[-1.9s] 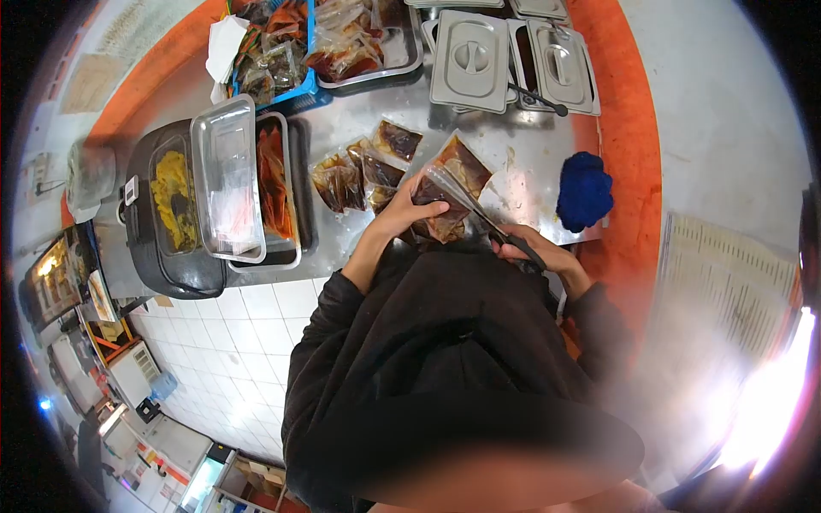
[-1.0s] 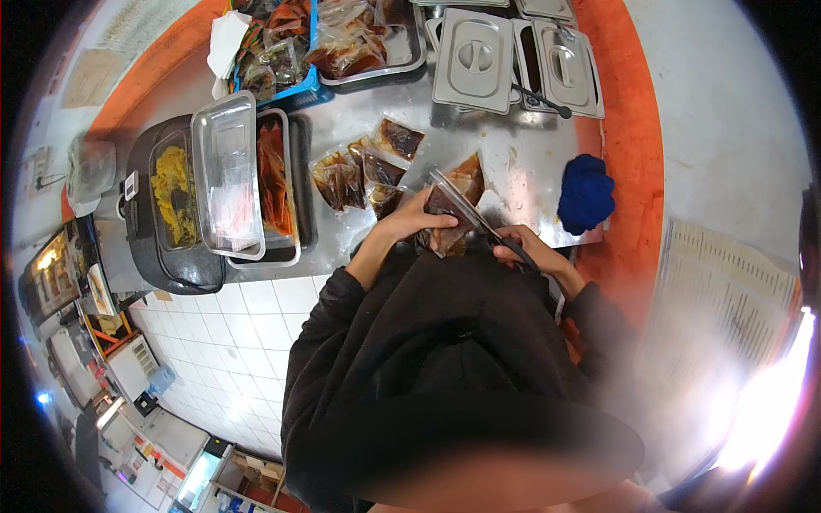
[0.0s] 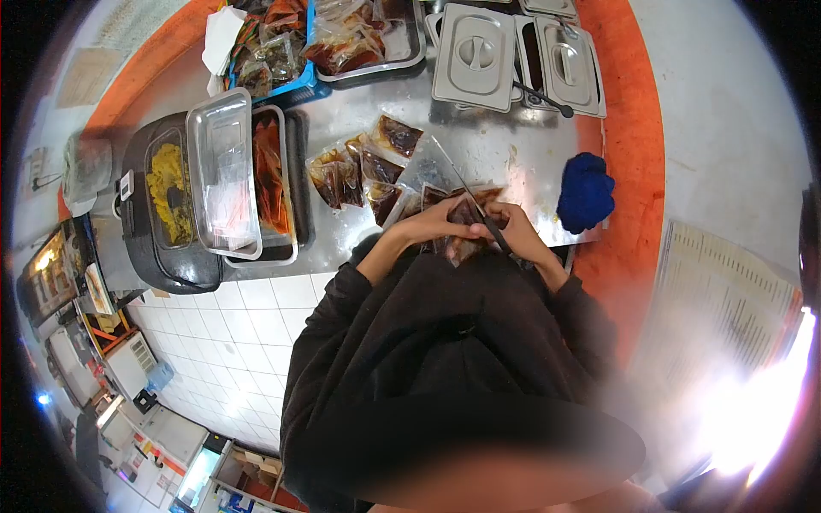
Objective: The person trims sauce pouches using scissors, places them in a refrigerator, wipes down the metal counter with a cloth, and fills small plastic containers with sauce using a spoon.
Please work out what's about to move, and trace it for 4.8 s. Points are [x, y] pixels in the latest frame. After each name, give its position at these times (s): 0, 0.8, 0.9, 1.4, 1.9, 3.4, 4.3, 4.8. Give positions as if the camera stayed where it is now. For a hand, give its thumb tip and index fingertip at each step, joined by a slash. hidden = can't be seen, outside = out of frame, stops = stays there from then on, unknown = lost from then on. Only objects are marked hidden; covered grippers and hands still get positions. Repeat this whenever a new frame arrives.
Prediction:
black-handled scissors: [482, 213] [526, 217] [519, 221] [500, 217] [498, 220] [497, 216] [481, 215] [477, 212]
strip of brown sauce pouches: [462, 224] [423, 169] [428, 168] [450, 184] [455, 192] [450, 192] [440, 195] [436, 192]
left hand: [478, 239]/[486, 207] [431, 187]/[423, 157] [436, 188]/[427, 153] [458, 211]/[450, 158] [461, 218]/[453, 159] [454, 203]/[446, 145] [457, 206]/[452, 200] [454, 202]/[451, 199]
right hand: [474, 231]/[481, 231] [529, 244]/[535, 238] [526, 254]/[528, 248] [509, 243]/[515, 244] [504, 248]/[513, 248] [496, 251]/[492, 234] [491, 238]/[486, 240] [485, 238]/[478, 239]

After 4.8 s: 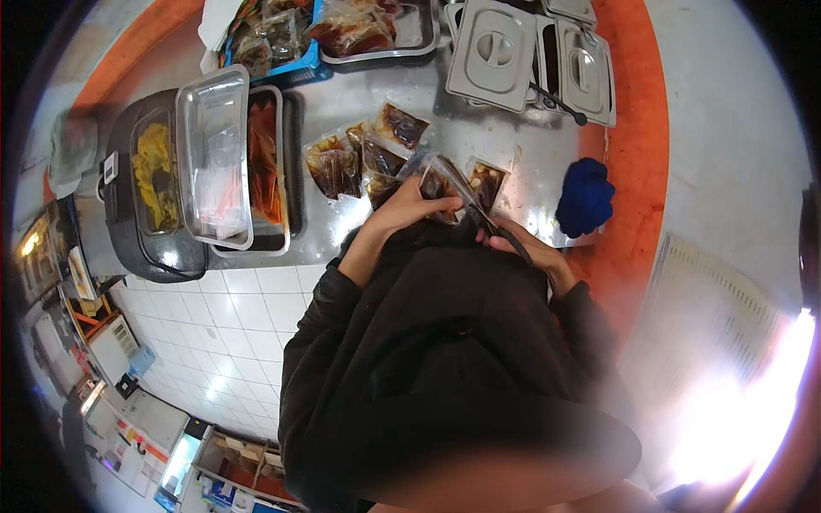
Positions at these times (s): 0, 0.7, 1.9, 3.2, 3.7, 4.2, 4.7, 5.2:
black-handled scissors: [482, 213] [499, 212] [482, 209] [480, 202] [515, 179] [537, 168] [495, 217] [493, 218]
strip of brown sauce pouches: [443, 190] [450, 167] [446, 189] [461, 214] [475, 210] [454, 198] [447, 166] [449, 174]
left hand: [461, 202]/[457, 198] [454, 188]/[450, 185] [467, 202]/[461, 198] [478, 230]/[471, 222] [467, 235]/[470, 212] [447, 207]/[451, 190] [446, 191]/[445, 163] [454, 196]/[451, 155]
right hand: [490, 240]/[481, 239] [485, 231]/[492, 223] [487, 235]/[478, 237] [473, 222]/[479, 225] [493, 205]/[498, 203] [521, 196]/[529, 189] [507, 254]/[500, 250] [502, 250]/[501, 251]

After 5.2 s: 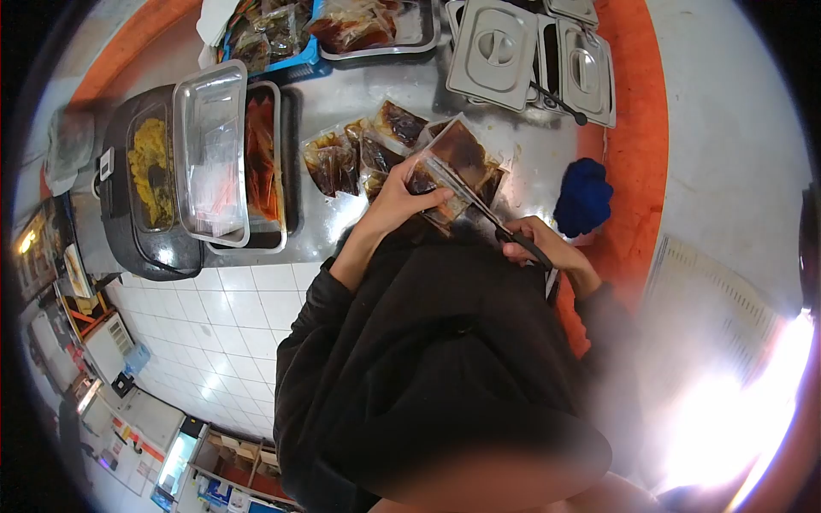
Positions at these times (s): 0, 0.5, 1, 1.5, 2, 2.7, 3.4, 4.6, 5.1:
black-handled scissors: [493, 217] [485, 215] [483, 216] [482, 215] [478, 215] [475, 217] [470, 208] [519, 223] [497, 214]
strip of brown sauce pouches: [449, 172] [455, 179] [457, 183] [458, 187] [455, 196] [452, 210] [459, 231] [422, 159] [454, 168]
left hand: [453, 194]/[451, 153] [457, 201]/[454, 156] [459, 204]/[460, 169] [460, 206]/[462, 172] [466, 215]/[467, 189] [466, 224]/[468, 203] [473, 244]/[476, 222] [425, 175]/[420, 147] [455, 194]/[448, 141]
right hand: [501, 249]/[500, 250] [498, 253]/[489, 252] [495, 249]/[486, 245] [490, 247]/[483, 244] [482, 244]/[474, 242] [481, 239]/[466, 236] [472, 228]/[468, 237] [532, 254]/[527, 249] [512, 247]/[508, 247]

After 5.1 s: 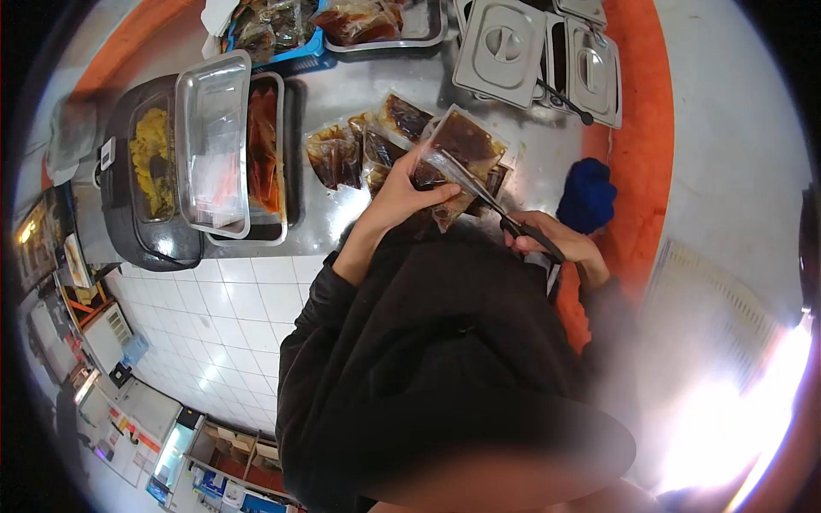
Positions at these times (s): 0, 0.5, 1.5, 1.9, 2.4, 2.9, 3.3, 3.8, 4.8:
black-handled scissors: [500, 212] [500, 211] [497, 216] [493, 210] [489, 212] [479, 212] [475, 210] [470, 206] [528, 183]
strip of brown sauce pouches: [458, 164] [460, 167] [462, 174] [449, 189] [448, 189] [447, 201] [453, 207] [456, 212] [436, 167]
left hand: [459, 190]/[453, 137] [462, 196]/[456, 136] [463, 202]/[464, 148] [465, 188]/[456, 132] [456, 204]/[465, 176] [450, 220]/[455, 201] [455, 228]/[461, 203] [463, 213]/[471, 201] [445, 167]/[442, 162]
right hand: [515, 245]/[511, 245] [515, 243]/[510, 244] [502, 252]/[501, 243] [507, 244]/[500, 245] [507, 243]/[496, 249] [487, 244]/[483, 247] [484, 237]/[474, 241] [480, 240]/[474, 237] [529, 221]/[541, 207]

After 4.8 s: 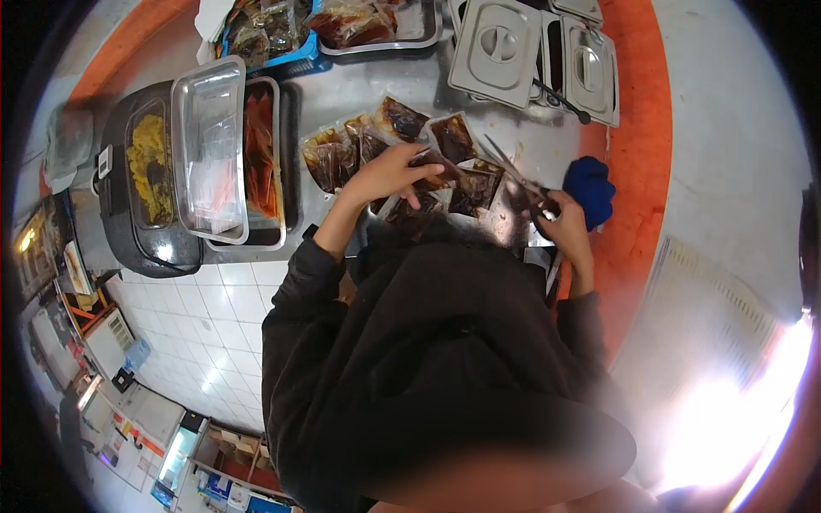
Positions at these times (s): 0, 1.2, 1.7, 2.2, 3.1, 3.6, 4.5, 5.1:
black-handled scissors: [526, 183] [540, 171] stops
strip of brown sauce pouches: [434, 169] [444, 145] hidden hidden hidden hidden hidden hidden
stack of brown sauce pouches: [452, 136] [457, 138] [456, 146] [463, 154] [442, 142] [433, 34] outside outside
left hand: [442, 169]/[440, 164] [446, 137]/[433, 124] [449, 140]/[440, 116] [464, 154]/[459, 139] [440, 140]/[442, 111] outside outside outside
right hand: [527, 221]/[539, 206] [470, 185]/[471, 179] [497, 182]/[503, 172] [483, 191]/[484, 183] [452, 154]/[461, 131] [459, 33]/[436, 20] outside outside

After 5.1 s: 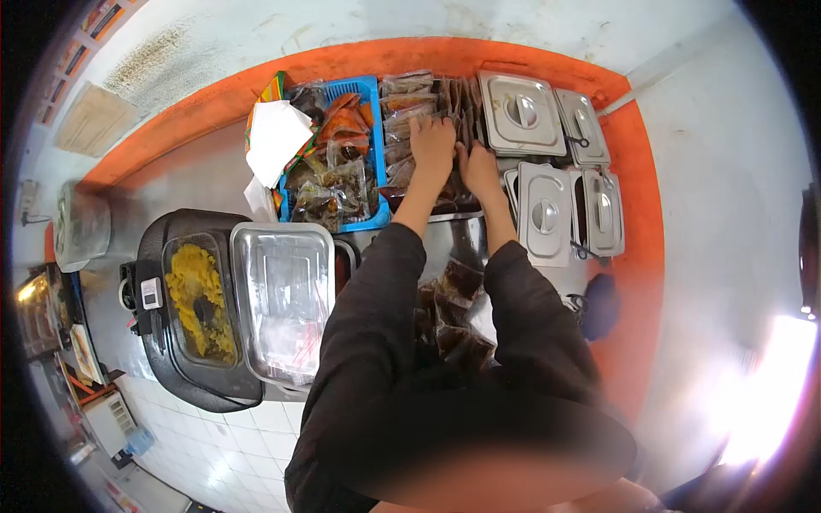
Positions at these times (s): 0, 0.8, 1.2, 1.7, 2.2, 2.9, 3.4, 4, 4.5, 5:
black-handled scissors: [573, 305] [562, 303] [562, 303] [558, 341] [589, 353] [556, 377] [548, 382] [549, 379] [544, 383] [535, 376]
strip of brown sauce pouches: [457, 287] [457, 287] [461, 295] [490, 339] [522, 362] [497, 340] [504, 354] [511, 356] [509, 362] [503, 357]
left hand: [447, 149]/[443, 131] [425, 321]/[423, 309] [451, 299]/[439, 290] [489, 348]/[483, 341] [522, 356]/[518, 335] [508, 361]/[497, 333] [519, 372]/[509, 341] [526, 375]/[516, 338] [525, 380]/[520, 342] [520, 372]/[516, 348]
right hand: [456, 152]/[470, 145] [568, 323]/[570, 305] [575, 317]/[582, 301] [566, 356]/[563, 344] [550, 366]/[558, 351] [561, 391]/[556, 384] [551, 397]/[544, 386] [550, 397]/[551, 386] [541, 399]/[542, 394] [532, 389]/[529, 390]

